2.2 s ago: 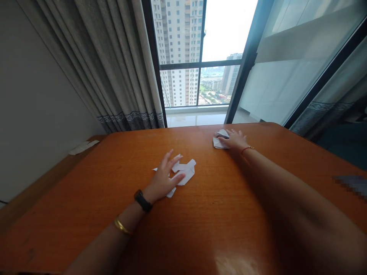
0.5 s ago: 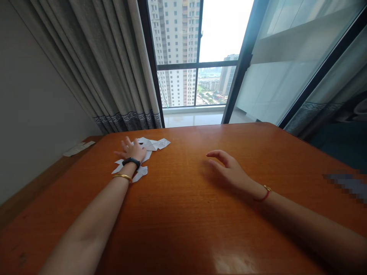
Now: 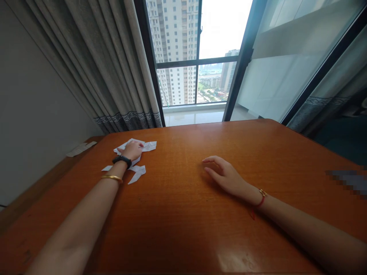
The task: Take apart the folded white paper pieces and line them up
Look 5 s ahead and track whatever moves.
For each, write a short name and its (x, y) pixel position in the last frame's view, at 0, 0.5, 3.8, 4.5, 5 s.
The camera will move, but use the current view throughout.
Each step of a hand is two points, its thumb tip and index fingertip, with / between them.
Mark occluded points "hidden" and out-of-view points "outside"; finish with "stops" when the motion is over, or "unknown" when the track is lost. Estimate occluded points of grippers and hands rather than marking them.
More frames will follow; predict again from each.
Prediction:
white folded paper bird: (137, 173) (142, 166) (132, 165) stops
left hand: (142, 148)/(143, 146) (144, 157)/(136, 145) (173, 209)/(182, 206) (163, 165)/(162, 169) (162, 164)/(160, 168)
right hand: (208, 169)/(204, 163) (208, 171)/(203, 167) (207, 237)/(201, 236) (202, 166)/(205, 171) (208, 163)/(214, 170)

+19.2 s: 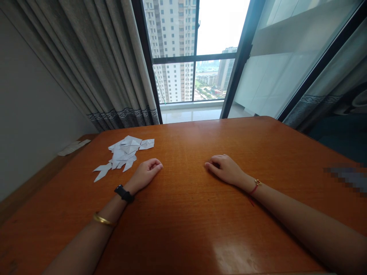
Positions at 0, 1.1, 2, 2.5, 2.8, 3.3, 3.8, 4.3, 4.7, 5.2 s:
white folded paper bird: (103, 170) (103, 170) (103, 170) (103, 170) (103, 170) (104, 168) (164, 171) (160, 171) hidden hidden
white folded paper bird: (130, 163) (130, 163) (130, 163) (161, 178) (181, 188) (189, 192) (189, 192) (189, 192) (192, 204) (191, 196)
white folded paper square: (147, 144) (147, 144) (147, 144) (183, 156) (207, 164) (210, 165) (206, 158) (218, 148) hidden hidden
white folded paper triangle: hidden hidden hidden hidden (169, 137) (169, 137) (171, 136) (169, 147) hidden hidden
white folded paper triangle: hidden hidden hidden hidden (168, 149) (183, 147) (183, 147) (183, 147) (184, 153) (181, 154)
long white folded paper piece: hidden hidden hidden hidden (188, 168) (192, 168) (192, 168) (192, 168) (194, 174) (192, 165)
left hand: (162, 165)/(161, 169) (162, 165)/(161, 169) (157, 158)/(157, 161) unknown
right hand: (206, 164)/(211, 170) (207, 164)/(212, 170) (207, 164)/(211, 170) (206, 164)/(210, 169) (205, 166)/(204, 159) (209, 161)/(203, 157) (206, 163)/(203, 156) (219, 151)/(216, 147) (196, 179)/(195, 157) (198, 179)/(195, 160)

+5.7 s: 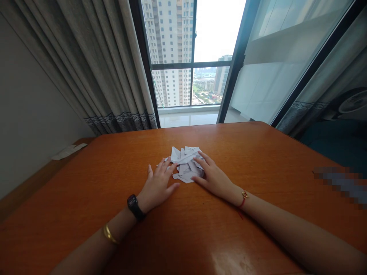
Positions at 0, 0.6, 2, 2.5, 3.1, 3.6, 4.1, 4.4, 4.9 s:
white folded paper bird: hidden (161, 192) (172, 170) (182, 174) (183, 183) (174, 177) (176, 176) stops
white folded paper bird: (185, 176) (188, 169) (196, 167) (194, 173) (191, 181) (181, 172) (183, 172) stops
left hand: (180, 185)/(178, 165) (165, 170)/(166, 164) (177, 174)/(176, 175) (189, 184)/(192, 179) (194, 189)/(193, 183) (179, 180)/(181, 177) (181, 181)/(184, 178) stops
right hand: (194, 178)/(194, 159) (199, 170)/(199, 162) (196, 173)/(202, 171) (191, 177)/(197, 183) (190, 181)/(195, 182) (189, 165)/(186, 149) (202, 147)/(201, 143) (183, 161)/(182, 151) (201, 151)/(194, 145)

